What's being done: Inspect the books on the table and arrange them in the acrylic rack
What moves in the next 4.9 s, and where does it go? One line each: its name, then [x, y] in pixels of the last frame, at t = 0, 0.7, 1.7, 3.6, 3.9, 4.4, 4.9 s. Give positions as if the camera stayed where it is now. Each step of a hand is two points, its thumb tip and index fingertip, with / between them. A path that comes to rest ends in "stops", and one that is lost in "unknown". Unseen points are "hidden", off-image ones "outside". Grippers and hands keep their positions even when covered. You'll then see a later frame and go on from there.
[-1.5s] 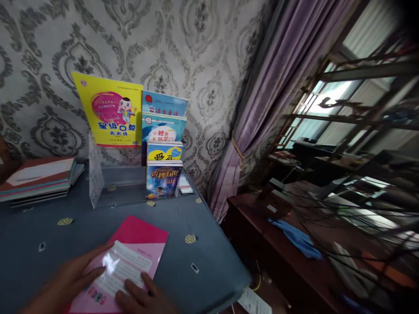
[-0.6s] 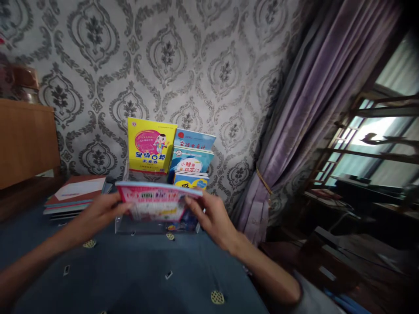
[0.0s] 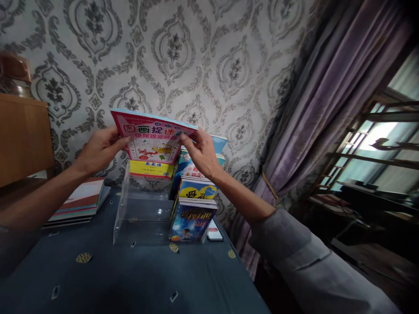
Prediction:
pink picture puzzle book: [153, 139] [156, 141] [156, 151] stops
orange-brown picture puzzle book: [80, 192] [80, 192] [80, 192] [74, 193] [75, 197] [67, 206] [54, 261]
left hand: [137, 137]/[137, 137] [140, 138]/[140, 137] [143, 146]/[138, 141] [97, 199]/[91, 191] [82, 222]/[86, 197] [64, 225]/[79, 215] [35, 308]/[68, 281]
right hand: [178, 134]/[174, 134] [175, 135]/[172, 132] [180, 133]/[180, 120] [174, 186]/[161, 175] [154, 263]/[140, 260] [158, 292]/[149, 287] [157, 292]/[145, 292]

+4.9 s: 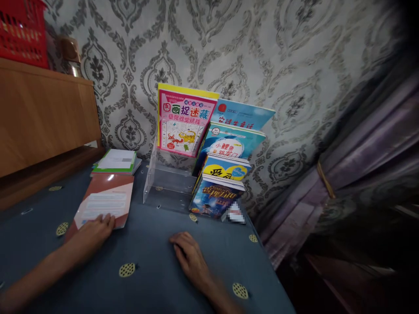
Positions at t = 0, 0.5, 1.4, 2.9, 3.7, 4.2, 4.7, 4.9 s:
orange-brown picture puzzle book: [105, 203] [123, 257] [158, 254] [161, 255] stops
left hand: [97, 229]/[114, 220] [109, 310]/[134, 283] [152, 223]/[154, 211] [177, 224]/[187, 218] [176, 222]/[186, 219] [176, 223]/[187, 221] [179, 223]/[185, 225] [181, 229]/[186, 227]
right hand: [176, 245]/[167, 242] [173, 247]/[165, 243] [175, 244]/[173, 229] [173, 243]/[172, 226] [179, 242]/[178, 228] [181, 245]/[179, 231] [186, 223]/[180, 215] [187, 223]/[179, 215]

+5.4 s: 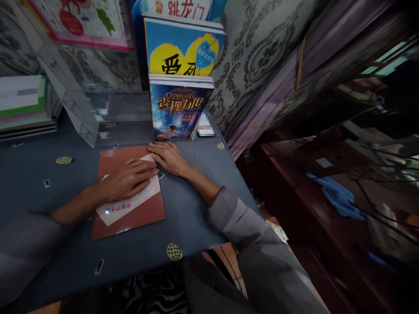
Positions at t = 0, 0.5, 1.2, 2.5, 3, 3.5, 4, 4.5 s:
left hand: [149, 180]/[161, 173] [150, 209]/[169, 201] [149, 234]/[165, 216] [104, 261]/[115, 250] [103, 255]/[121, 242] unknown
right hand: [151, 154]/[145, 148] [146, 164]/[145, 148] [148, 175]/[143, 162] [112, 234]/[94, 226] [104, 172]/[97, 159] [111, 164]/[109, 157] [140, 167]/[135, 156] [142, 176]/[137, 162]

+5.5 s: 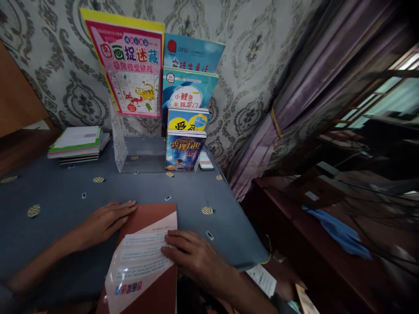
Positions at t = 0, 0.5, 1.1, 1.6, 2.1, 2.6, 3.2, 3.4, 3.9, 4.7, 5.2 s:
orange-brown picture puzzle book: [142, 260] [149, 185] [152, 209] [152, 212] [152, 214] [152, 214] [152, 215] [152, 214] [152, 209] [154, 202] [153, 202]
left hand: [125, 217]/[138, 206] [126, 208]/[136, 205] [130, 198]/[129, 201] [136, 191]/[139, 184] [149, 187]/[153, 181] [161, 184]/[170, 179] [165, 180]/[170, 177] [165, 180]/[170, 178] [170, 191]/[175, 189] [171, 237]/[183, 234] [170, 235]/[178, 236]
right hand: [169, 262]/[160, 251] [174, 187]/[172, 190] [171, 194]/[168, 188] [169, 196]/[164, 192] [168, 195]/[163, 191] [168, 195]/[164, 192] [170, 184]/[166, 180] [172, 182]/[165, 177] [173, 180]/[165, 175] [168, 184]/[166, 176] [170, 208]/[165, 197]

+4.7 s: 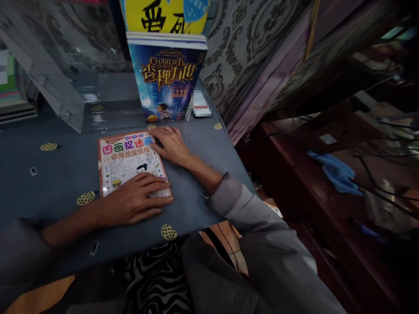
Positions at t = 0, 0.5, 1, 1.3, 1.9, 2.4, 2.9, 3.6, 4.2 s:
orange-brown picture puzzle book: [133, 170] [131, 171] [130, 175] [129, 176] [130, 175] [131, 176] [132, 179] [131, 176] [117, 150]
left hand: [160, 207]/[174, 201] [157, 206]/[168, 204] [134, 221]/[154, 214] [100, 228]/[123, 221] [101, 228]/[120, 219] [96, 228]/[117, 217] [108, 193]/[121, 181] [108, 166]/[112, 156] [76, 140]/[91, 129]
right hand: [150, 143]/[146, 133] [156, 173]/[148, 161] [163, 198]/[153, 178] [164, 197]/[153, 179] [113, 198]/[97, 189] [123, 158]/[121, 138] [142, 178]/[141, 154] [148, 174]/[145, 155] [148, 146]/[145, 138]

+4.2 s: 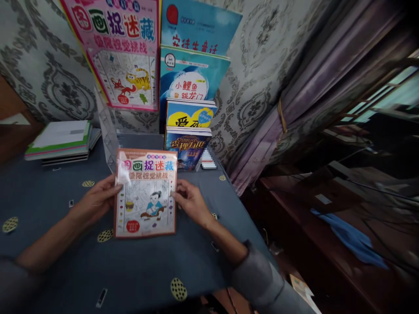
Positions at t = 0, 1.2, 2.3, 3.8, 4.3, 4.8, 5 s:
orange-brown picture puzzle book: [147, 193] [142, 216] [141, 215] [147, 210] [144, 211] [118, 213] [117, 211]
left hand: [126, 184]/[132, 176] [124, 227]/[137, 216] [125, 228]/[137, 218] [112, 218]/[128, 215] [145, 187]/[146, 179] [162, 210]/[160, 195] [161, 215]/[162, 200]
right hand: [169, 192]/[166, 185] [121, 201]/[125, 186] [142, 282]/[144, 227] [168, 207]/[160, 202] [169, 206]/[163, 201] [159, 227]/[146, 229] [171, 203]/[160, 200]

